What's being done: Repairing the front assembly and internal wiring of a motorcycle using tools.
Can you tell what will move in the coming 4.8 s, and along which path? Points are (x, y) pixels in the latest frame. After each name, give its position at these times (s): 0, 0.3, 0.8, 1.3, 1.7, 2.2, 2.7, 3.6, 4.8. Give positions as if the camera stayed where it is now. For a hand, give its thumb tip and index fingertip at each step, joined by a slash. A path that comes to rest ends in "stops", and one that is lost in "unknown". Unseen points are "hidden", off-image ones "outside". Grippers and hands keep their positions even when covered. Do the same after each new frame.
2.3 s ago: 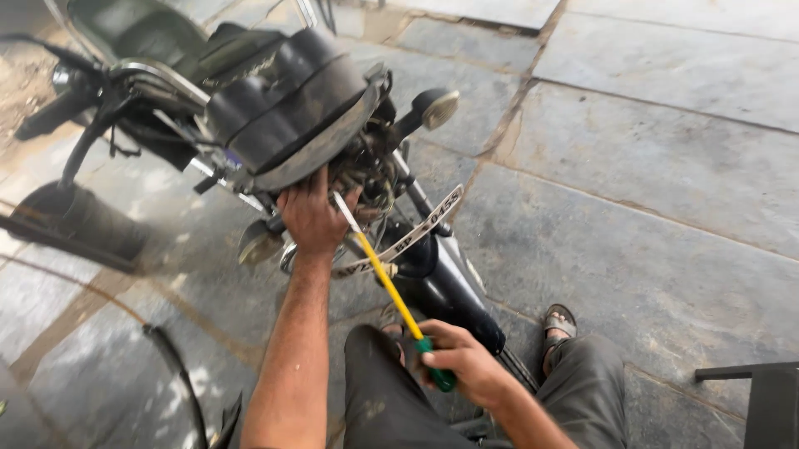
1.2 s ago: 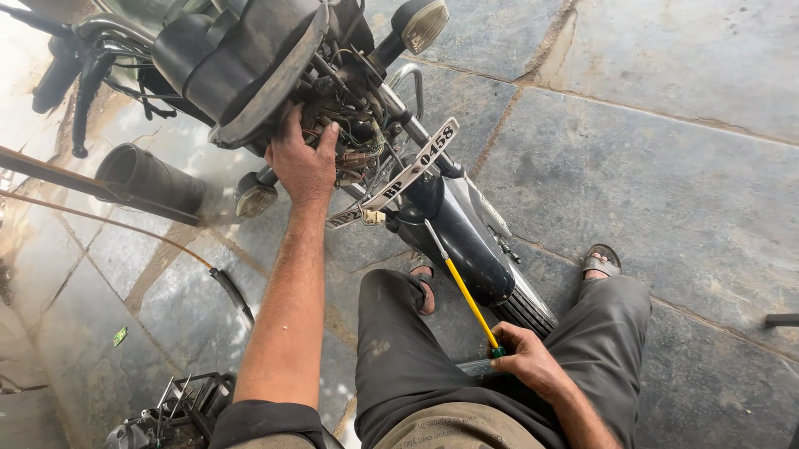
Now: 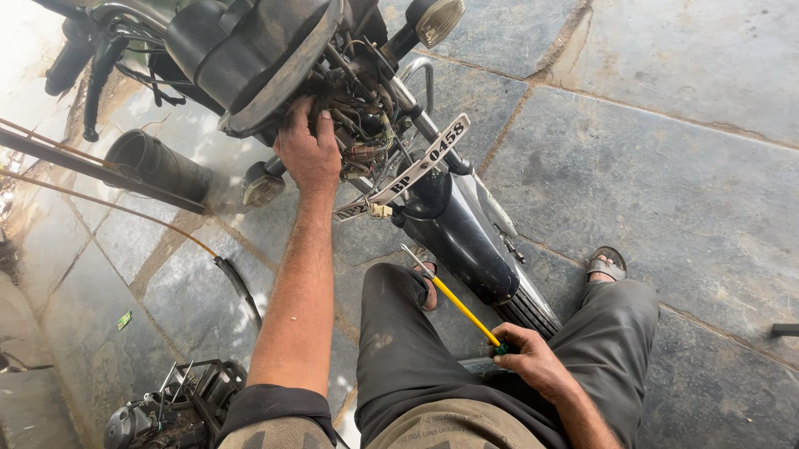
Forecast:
yellow screwdriver with green handle: (457, 303) (458, 299) (459, 296) (464, 293) (465, 289) (465, 289) (465, 287) (480, 280) (472, 282)
left hand: (327, 113)/(316, 99) (324, 118)/(314, 99) (352, 125)/(315, 95) (362, 150)/(312, 92) (359, 152)/(312, 92) (368, 157)/(312, 95) (365, 151)/(310, 95) (314, 157)/(289, 131) (228, 128)/(230, 129)
right hand: (493, 362)/(487, 347) (493, 361)/(488, 347) (492, 359)/(487, 344) (495, 357)/(489, 342) (495, 358)/(490, 342) (494, 358)/(490, 342) (494, 355)/(489, 339) (496, 346)/(490, 326) (494, 349)/(487, 330)

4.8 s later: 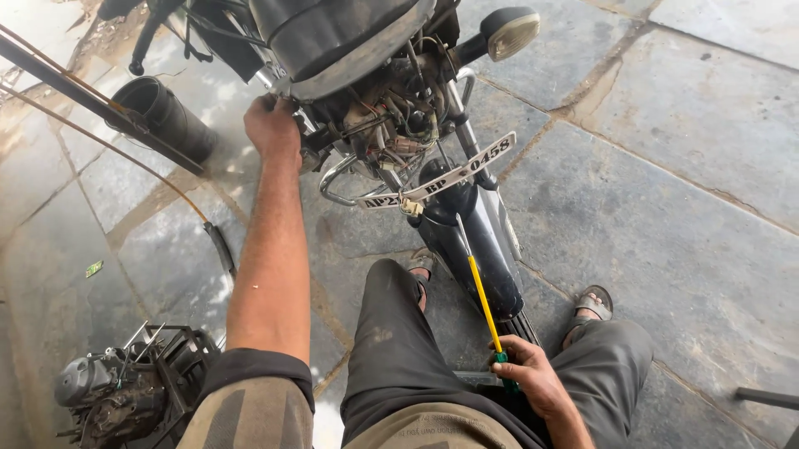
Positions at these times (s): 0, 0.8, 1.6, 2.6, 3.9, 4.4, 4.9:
yellow screwdriver with green handle: (483, 299) (487, 299) (483, 297) (478, 297) (528, 261) (521, 266) (504, 277)
left hand: (287, 94)/(287, 96) (297, 99)/(281, 77) (290, 86)/(263, 50) (369, 71)/(361, 17) (393, 32)/(396, 29) (396, 26)/(392, 41) (383, 43)/(394, 48)
right hand: (493, 369)/(489, 349) (497, 365)/(493, 345) (494, 359)/(490, 340) (494, 364)/(487, 343) (510, 330)/(510, 311) (512, 321)/(513, 304) (510, 328)/(506, 311)

